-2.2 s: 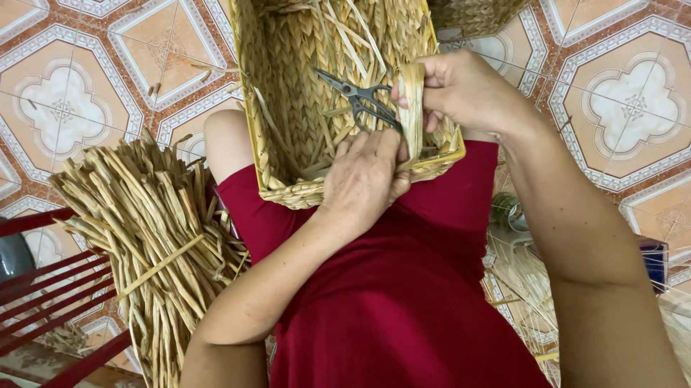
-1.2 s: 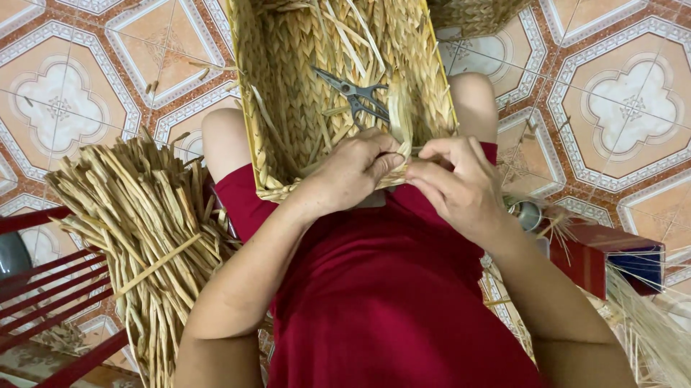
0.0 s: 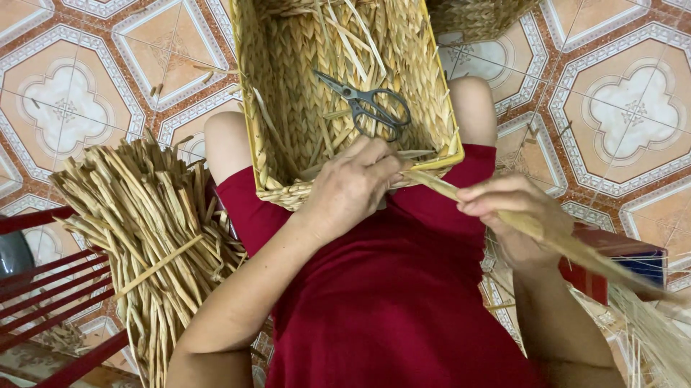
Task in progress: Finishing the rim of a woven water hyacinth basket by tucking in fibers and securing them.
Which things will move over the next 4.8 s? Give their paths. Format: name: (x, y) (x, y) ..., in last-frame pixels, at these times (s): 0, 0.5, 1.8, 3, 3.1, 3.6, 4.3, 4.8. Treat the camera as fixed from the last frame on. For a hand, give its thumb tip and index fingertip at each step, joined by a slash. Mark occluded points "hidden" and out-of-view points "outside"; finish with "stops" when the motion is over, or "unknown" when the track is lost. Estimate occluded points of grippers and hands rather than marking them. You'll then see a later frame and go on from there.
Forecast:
flat dried water hyacinth strip: (520, 223) (398, 81) (414, 122) (472, 218) (465, 226) (517, 217) (425, 75) (430, 101)
left hand: (393, 178)/(402, 167) (398, 154)/(395, 158) (407, 180)/(397, 150) (399, 157)/(389, 171) (404, 156)/(394, 167) (405, 184)/(407, 167) (412, 163)/(402, 164) (416, 178)/(398, 167)
right hand: (483, 220)/(478, 210) (387, 34)/(361, 15) (414, 122)/(405, 112) (503, 249)/(506, 237) (458, 210)/(455, 176) (476, 200)/(470, 195) (431, 55)/outside (448, 66)/(438, 59)

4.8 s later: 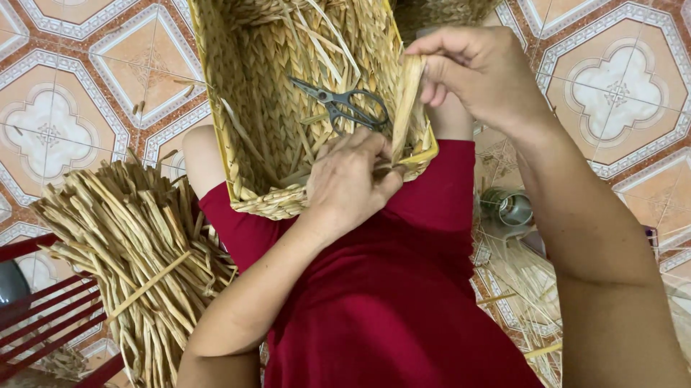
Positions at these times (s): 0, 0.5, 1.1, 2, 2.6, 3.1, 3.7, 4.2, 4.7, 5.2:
flat dried water hyacinth strip: (408, 95) (395, 118) (396, 129) (494, 184) (390, 86) (418, 110) (405, 125) (412, 133) (448, 183) (495, 174)
left hand: (401, 174)/(383, 164) (399, 172)/(386, 154) (398, 159)/(391, 158) (405, 170)/(400, 159) (406, 163)/(395, 166) (419, 166)/(407, 151) (410, 174)/(395, 134) (413, 159)/(405, 155) (415, 156)/(397, 159) (416, 164)/(405, 161)
right hand: (424, 58)/(413, 52) (403, 102)/(391, 95) (433, 151)/(429, 121) (478, 182)/(472, 174) (391, 76)/(403, 22) (440, 76)/(424, 74) (410, 108)/(397, 99) (442, 148)/(429, 124) (483, 200)/(483, 198) (501, 174)/(494, 171)

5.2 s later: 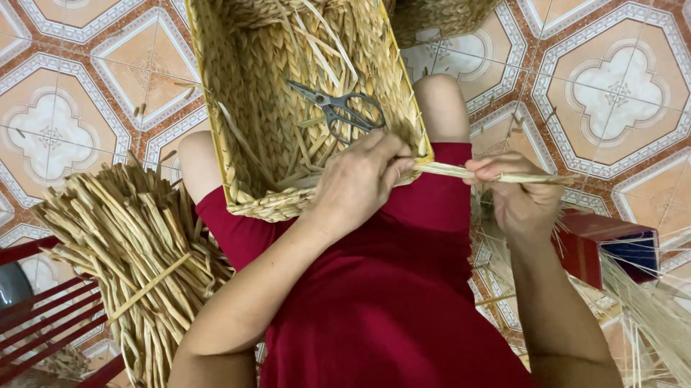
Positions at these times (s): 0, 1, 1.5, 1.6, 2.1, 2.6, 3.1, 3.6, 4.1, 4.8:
flat dried water hyacinth strip: (491, 176) (420, 85) (428, 128) (423, 130) (409, 136) (414, 134) (411, 136) (413, 144) (473, 169) (418, 101)
left hand: (412, 166)/(401, 163) (412, 159)/(399, 165) (413, 174)/(404, 154) (410, 177)/(401, 153) (407, 175)/(398, 148) (411, 173)/(402, 155) (412, 162)/(395, 155) (411, 154)/(393, 153) (410, 174)/(410, 159) (427, 157)/(415, 153)
right hand: (497, 175)/(490, 172) (441, 87)/(452, 45) (438, 110)/(427, 98) (432, 111)/(424, 100) (414, 115)/(399, 113) (416, 125)/(403, 121) (409, 132)/(402, 134) (422, 174)/(424, 169) (471, 178)/(469, 162) (416, 95)/(406, 65)

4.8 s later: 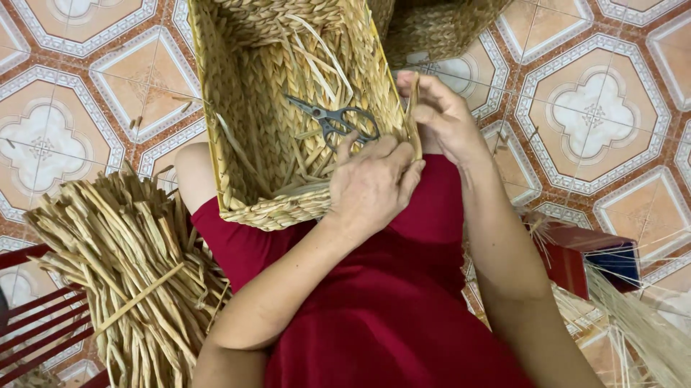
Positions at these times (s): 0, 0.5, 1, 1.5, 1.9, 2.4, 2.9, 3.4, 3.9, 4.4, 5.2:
woven basket with unfinished yellow rim: (299, 106) (237, 136) (372, 142) (327, 133) (319, 133) (309, 124) (315, 120) (322, 117) (321, 116) (310, 121) (314, 123)
flat dried water hyacinth strip: (412, 113) (235, 125) (269, 144) (234, 197) (246, 186) (210, 183) (200, 170) (201, 173) (206, 169) (211, 176) (208, 219)
left hand: (421, 164)/(410, 160) (232, 190)/(222, 202) (217, 146)/(214, 160) (177, 181)/(190, 188) (196, 175)/(198, 181) (214, 196)/(204, 182) (221, 192)/(207, 177) (225, 187)/(211, 176) (228, 188)/(199, 172) (197, 189)/(194, 180) (206, 193)/(202, 181)
right hand: (411, 107)/(402, 79) (419, 48)/(427, 52) (514, 147)/(497, 124) (452, 215)/(462, 194) (272, 220)/(247, 207) (238, 166)/(224, 161) (204, 154)/(194, 150) (203, 157)/(193, 153) (211, 156)/(211, 151) (220, 180)/(225, 174) (216, 251)/(209, 252)

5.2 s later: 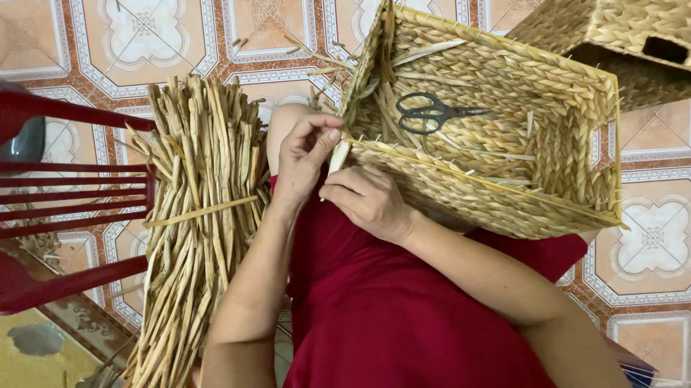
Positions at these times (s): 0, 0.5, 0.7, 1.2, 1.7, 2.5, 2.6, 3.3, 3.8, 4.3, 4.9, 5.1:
woven basket with unfinished yellow rim: (484, 125) (489, 126) (492, 124) (495, 119) (495, 115) (494, 116) stops
flat dried water hyacinth strip: (338, 162) (354, 160) (371, 117) (362, 114) (357, 118) (360, 123) (362, 123) (370, 126) (370, 147) (370, 155) (372, 124) (371, 113)
left hand: (337, 135)/(339, 123) (344, 165)/(353, 132) (351, 130)/(352, 125) (358, 142)/(358, 126) (370, 142)/(365, 117) (362, 151)/(361, 132) (356, 132)/(361, 132) (358, 123)/(353, 128) (361, 123)/(353, 129) (354, 143)/(363, 128) (363, 143)/(359, 127) (364, 132)/(358, 129)
right hand: (328, 195)/(326, 192) (366, 191)/(370, 186) (393, 123)/(393, 105) (374, 108)/(369, 99) (372, 113)/(363, 105) (377, 123)/(380, 117) (375, 124)/(376, 120) (373, 143)/(374, 139) (378, 163)/(376, 147) (377, 163)/(377, 162) (383, 113)/(385, 108) (391, 105)/(384, 94)

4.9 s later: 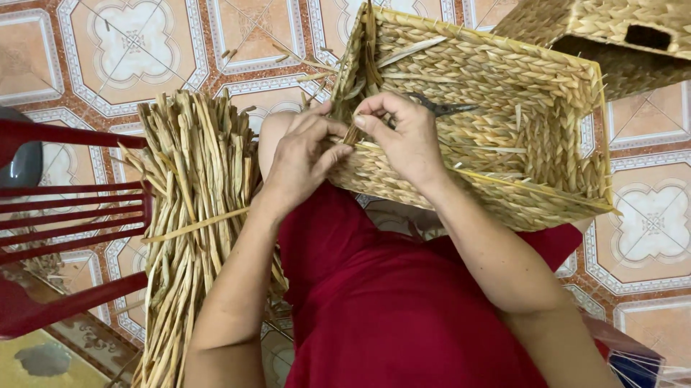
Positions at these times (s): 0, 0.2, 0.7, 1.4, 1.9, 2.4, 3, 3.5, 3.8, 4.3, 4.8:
flat dried water hyacinth strip: (353, 129) (351, 119) (351, 132) (348, 135) (350, 139) (355, 151) (361, 156) (361, 132) stops
left hand: (346, 149)/(341, 134) (346, 138)/(340, 135) (351, 147)/(343, 134) (351, 145)/(334, 128) (351, 152)/(342, 130) (353, 129)/(346, 131) (348, 152)/(359, 140) (353, 139)/(352, 141) (353, 137)/(353, 142) (356, 145)/(356, 144) (356, 143)/(354, 143)
right hand: (363, 118)/(365, 113) (370, 111)/(361, 100) (356, 129)/(350, 120) (354, 129)/(349, 124) (359, 133)/(356, 130) (362, 164)/(359, 145) (366, 164)/(366, 160) (371, 139)/(373, 135) (376, 133)/(370, 123) (388, 99)/(389, 101) (434, 52)/(426, 28)

